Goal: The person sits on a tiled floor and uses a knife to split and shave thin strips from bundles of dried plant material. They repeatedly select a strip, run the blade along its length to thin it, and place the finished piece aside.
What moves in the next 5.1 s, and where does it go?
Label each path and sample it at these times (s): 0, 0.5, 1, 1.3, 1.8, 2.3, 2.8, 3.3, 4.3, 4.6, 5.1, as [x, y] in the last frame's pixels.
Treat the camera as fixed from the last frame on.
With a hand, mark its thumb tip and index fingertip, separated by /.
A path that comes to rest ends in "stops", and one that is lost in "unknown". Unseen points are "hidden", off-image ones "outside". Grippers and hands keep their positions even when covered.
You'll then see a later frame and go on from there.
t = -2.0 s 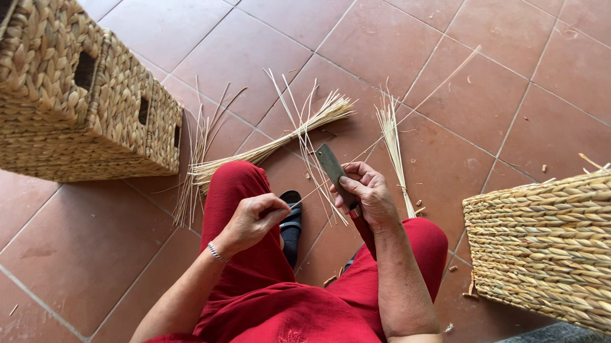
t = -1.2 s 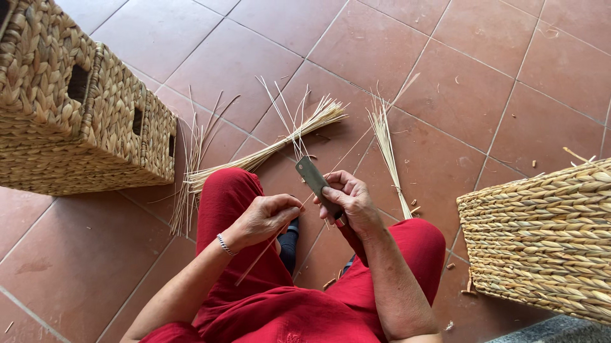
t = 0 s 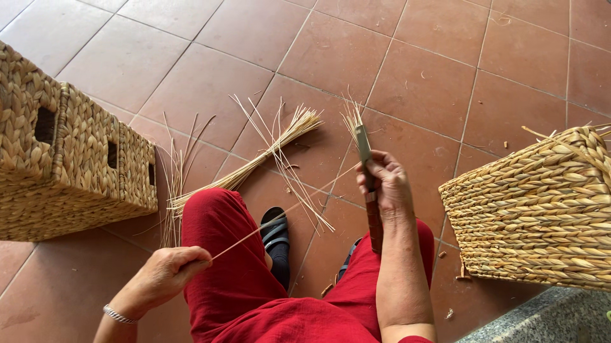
knife with wooden handle: [369, 191] [347, 205] [363, 191] [366, 188] [349, 194] [364, 191] [383, 189] [353, 198] [372, 189] [396, 185] [418, 184]
thin pale plant strip: [253, 233] [163, 151] [311, 152] [311, 157] [317, 169] [301, 168] [292, 171] [294, 168] [308, 166] [292, 159] hidden
left hand: [209, 264]/[210, 258] [256, 154]/[257, 153] [318, 161]/[320, 161] [322, 156]/[322, 154] [328, 165]/[328, 162] [320, 168]/[319, 164] [307, 172]/[308, 169] [310, 167]/[310, 164] [298, 170]/[299, 167] [270, 161]/[271, 159] [166, 197]/[167, 195]
right hand: [373, 159]/[371, 154] [346, 175]/[334, 160] [366, 163]/[363, 150] [368, 160]/[365, 148] [348, 165]/[347, 158] [366, 161]/[366, 155] [388, 161]/[387, 154] [357, 169]/[355, 158] [376, 161]/[375, 155] [408, 160]/[409, 153] [424, 164]/[423, 158]

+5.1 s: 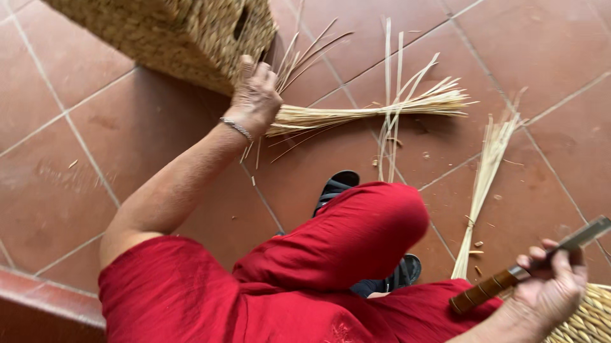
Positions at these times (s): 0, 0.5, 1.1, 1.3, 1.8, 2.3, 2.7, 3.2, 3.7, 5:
knife with wooden handle: [530, 267] [516, 309] [527, 317] [522, 291] [547, 303] [459, 309] [452, 289] [440, 276] [428, 279] [527, 255]
slim tied bundle of pale strips: [480, 191] [480, 191] [480, 191] [480, 191] [480, 191] [480, 191] [480, 191] [485, 219] [485, 224] [573, 180]
long pale plant strip: hidden hidden hidden hidden hidden hidden [473, 187] [419, 179] [428, 185] [495, 112]
left hand: [267, 101]/[269, 99] [277, 95]/[279, 82] [314, 118]/[317, 120] [359, 124]/[360, 123] [423, 208]/[422, 207] [467, 225]/[454, 218] [460, 219]/[455, 219] [449, 211]/[435, 207] [438, 209]/[433, 210] [517, 168]/[521, 162]
right hand: [561, 255]/[567, 249] [560, 288]/[555, 283] [561, 300]/[557, 291] [557, 275]/[555, 269] [558, 289]/[560, 286] [457, 286]/[462, 286] [438, 272]/[454, 269] [432, 263]/[440, 268] [423, 267]/[430, 272] [512, 228]/[519, 223]

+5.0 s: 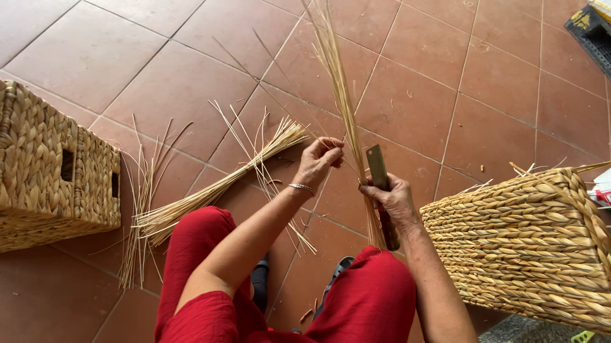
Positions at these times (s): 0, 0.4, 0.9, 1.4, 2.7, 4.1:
knife with wooden handle: [384, 198] [378, 181] [384, 178] [390, 169] [412, 199] [378, 182]
slim tied bundle of pale strips: [353, 138] [349, 130] [357, 140] [361, 137] [385, 174] [340, 139]
long pale plant strip: [301, 124] [277, 104] [201, 111] [145, 215] hidden hidden
left hand: [338, 148]/[338, 144] [327, 132]/[329, 130] [204, 103]/[202, 102] [136, 189]/[143, 181] [268, 191]/[263, 190] [304, 129]/[312, 129]
right hand: [364, 188]/[366, 181] [355, 171]/[357, 166] [364, 173]/[368, 170] [369, 166]/[377, 167] [393, 200]/[402, 199] [358, 176]/[362, 172]

